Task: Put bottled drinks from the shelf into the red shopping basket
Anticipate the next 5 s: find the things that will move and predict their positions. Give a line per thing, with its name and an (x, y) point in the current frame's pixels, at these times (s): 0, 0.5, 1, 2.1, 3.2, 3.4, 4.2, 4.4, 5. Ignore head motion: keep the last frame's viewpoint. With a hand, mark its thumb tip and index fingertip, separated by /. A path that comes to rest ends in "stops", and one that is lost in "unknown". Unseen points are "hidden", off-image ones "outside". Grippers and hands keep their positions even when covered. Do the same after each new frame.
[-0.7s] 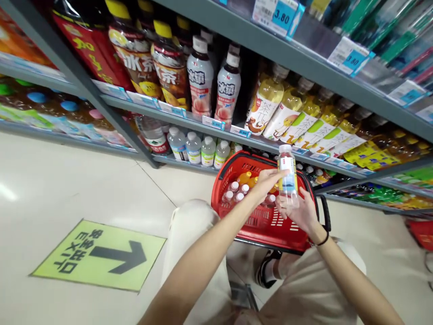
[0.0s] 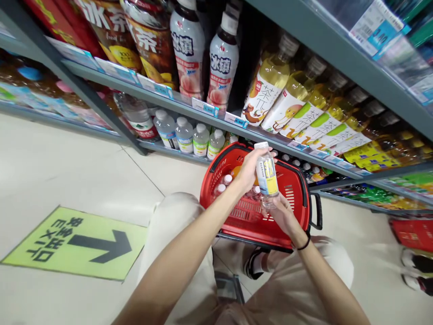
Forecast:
left hand: (268, 149)/(272, 150) (264, 144)/(278, 148) (270, 146)/(282, 153) (245, 133)/(269, 148) (266, 147)/(262, 149) (264, 145)/(258, 150) (261, 144)/(255, 153) (262, 145)/(255, 153) (258, 144)/(251, 152)
right hand: (273, 199)/(267, 194) (274, 197)/(268, 193) (283, 192)/(266, 202) (269, 203)/(278, 192) (281, 196)/(268, 200) (270, 205)/(277, 196) (286, 196)/(275, 201) (285, 195)/(273, 199) (281, 197)/(275, 195)

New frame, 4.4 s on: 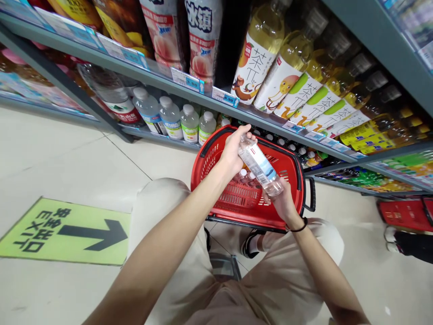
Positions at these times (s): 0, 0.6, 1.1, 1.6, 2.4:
clear soda water bottle with yellow and blue label: (260, 165) (258, 163) (260, 165) (254, 171) (246, 188)
left hand: (254, 123)/(247, 133) (250, 123)/(243, 132) (250, 125)/(245, 132) (257, 128)/(252, 134) (254, 185)/(246, 180)
right hand: (278, 178)/(267, 183) (275, 180)/(269, 178) (281, 175)/(265, 187) (267, 189)/(256, 195) (260, 204)/(262, 202)

